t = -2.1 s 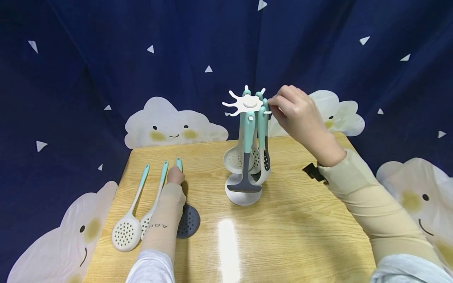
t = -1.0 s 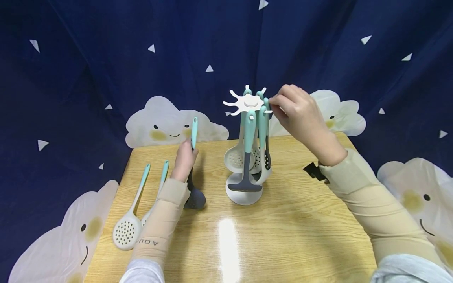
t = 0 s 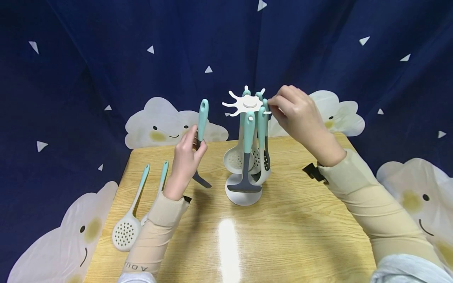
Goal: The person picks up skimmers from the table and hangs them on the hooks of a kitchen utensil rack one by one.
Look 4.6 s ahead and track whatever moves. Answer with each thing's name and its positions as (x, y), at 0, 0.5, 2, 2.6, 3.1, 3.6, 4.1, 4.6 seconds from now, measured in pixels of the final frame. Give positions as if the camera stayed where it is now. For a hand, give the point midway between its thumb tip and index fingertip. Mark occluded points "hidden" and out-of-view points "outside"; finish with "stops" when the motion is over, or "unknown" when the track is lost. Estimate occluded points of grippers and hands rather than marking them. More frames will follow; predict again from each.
dark gray skimmer with teal handle: (199, 145) (208, 151) (221, 155) (228, 155) stops
left hand: (203, 135) (213, 140) (227, 143) (232, 143) (234, 143) (235, 143) (219, 137) (193, 144)

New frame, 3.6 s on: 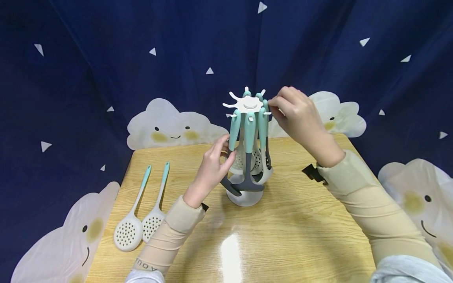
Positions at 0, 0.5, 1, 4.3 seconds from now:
white skimmer with teal handle: (158, 202) (158, 202) (158, 202) (182, 161)
left hand: (236, 144) (219, 137) (194, 145) (187, 151)

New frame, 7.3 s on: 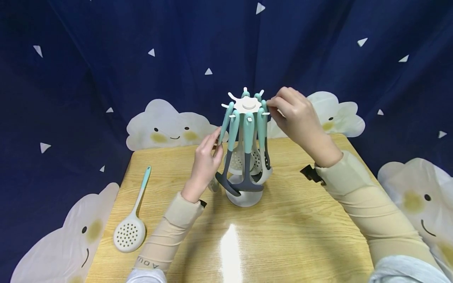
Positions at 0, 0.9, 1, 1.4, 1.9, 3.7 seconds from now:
left hand: (223, 136) (227, 138) (227, 138) (223, 141) (207, 153) (235, 185)

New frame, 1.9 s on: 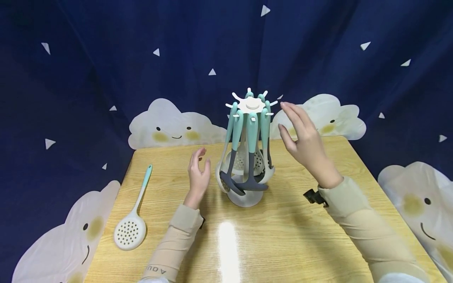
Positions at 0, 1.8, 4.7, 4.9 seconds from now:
dark gray skimmer with teal handle: (234, 155) (234, 155) (259, 151) (260, 150)
white skimmer with teal handle: (226, 148) (226, 148) (232, 156) (233, 156)
left hand: (209, 153) (236, 185) unknown
right hand: (284, 116) (253, 197) stops

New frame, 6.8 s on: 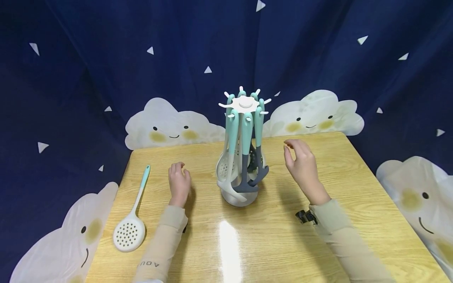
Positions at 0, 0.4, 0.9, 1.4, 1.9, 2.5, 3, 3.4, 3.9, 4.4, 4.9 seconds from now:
white skimmer with teal handle: (134, 208) (134, 208) (134, 208) (133, 207) (134, 206) (135, 206) (136, 206) (140, 197) (152, 176) (165, 158) (178, 145)
left hand: (187, 168) (173, 162) (155, 164) (148, 178) (149, 182) (146, 187) (147, 187) (151, 180) (160, 164) (169, 146) (181, 133)
right hand: (286, 145) (290, 121) (278, 101) (272, 100) stops

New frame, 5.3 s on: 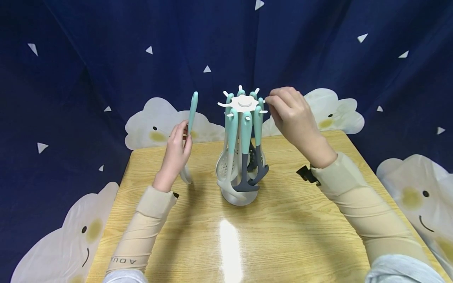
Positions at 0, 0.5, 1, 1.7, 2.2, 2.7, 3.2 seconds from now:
white skimmer with teal handle: (188, 139) (198, 139) (204, 142) (212, 144) (217, 144) (221, 145) hidden
left hand: (191, 128) (203, 130) (209, 132) (216, 134) (221, 136) (223, 138) unknown

